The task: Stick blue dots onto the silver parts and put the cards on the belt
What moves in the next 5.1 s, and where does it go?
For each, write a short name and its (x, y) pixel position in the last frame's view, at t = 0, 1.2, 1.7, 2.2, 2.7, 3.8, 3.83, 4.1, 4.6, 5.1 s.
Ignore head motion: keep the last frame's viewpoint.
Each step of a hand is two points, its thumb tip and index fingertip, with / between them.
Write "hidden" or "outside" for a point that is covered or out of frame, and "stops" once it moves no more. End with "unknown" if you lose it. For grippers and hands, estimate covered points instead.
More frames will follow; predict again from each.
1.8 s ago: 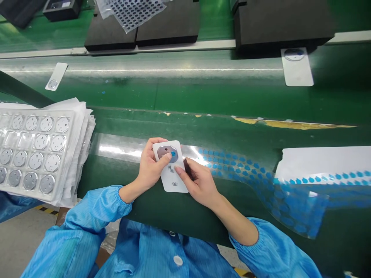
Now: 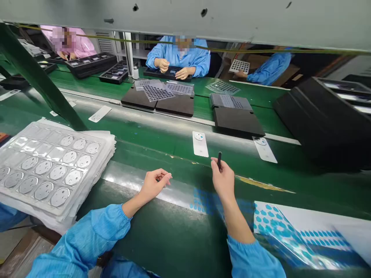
white card with silver disc: (100, 114) (123, 105) (193, 180) (166, 206) (176, 212) stops
black tweezers: (220, 161) (220, 188) (211, 194) (208, 196) (209, 193) (198, 187) (198, 187) (197, 187) (198, 188) (211, 193)
left hand: (171, 174)/(171, 179) (118, 105)/(114, 103) (181, 170)/(188, 156) (165, 207)/(181, 194) (172, 217)/(180, 193) (173, 214)/(181, 193) (173, 214)/(181, 193) (174, 213)/(182, 193) (174, 213)/(182, 193) (173, 210)/(176, 192)
right hand: (212, 159)/(210, 161) (211, 185)/(204, 184) (204, 192)/(198, 197) (202, 194)/(197, 199) (200, 190)/(197, 197) (189, 186)/(188, 193) (189, 186)/(188, 193) (189, 186)/(188, 193) (189, 187)/(188, 193) (202, 190)/(197, 195)

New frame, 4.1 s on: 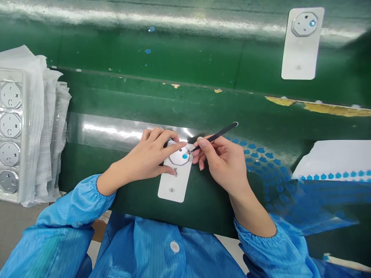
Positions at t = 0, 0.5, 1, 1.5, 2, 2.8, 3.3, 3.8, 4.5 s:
white card with silver disc: (176, 172) (176, 172) (176, 171) (191, 171) (191, 167) (175, 165) (175, 166) (175, 166) (149, 141)
black tweezers: (213, 137) (213, 137) (241, 147) (215, 150) (215, 150) (195, 163) (195, 166) (196, 166) (184, 172)
left hand: (173, 170)/(184, 145) (173, 169)/(185, 145) (172, 166)/(175, 146) (197, 170)/(187, 147) (193, 160)/(185, 133) (184, 152)/(173, 141) (184, 152)/(171, 143) (188, 154)/(182, 147) (147, 113)/(145, 107)
right hand: (198, 138)/(195, 147) (198, 139)/(194, 146) (223, 145)/(211, 151) (197, 158)/(190, 157) (196, 158)/(190, 157) (181, 164)/(181, 167) (180, 166)/(181, 169) (180, 167)/(181, 170) (169, 173)/(171, 181)

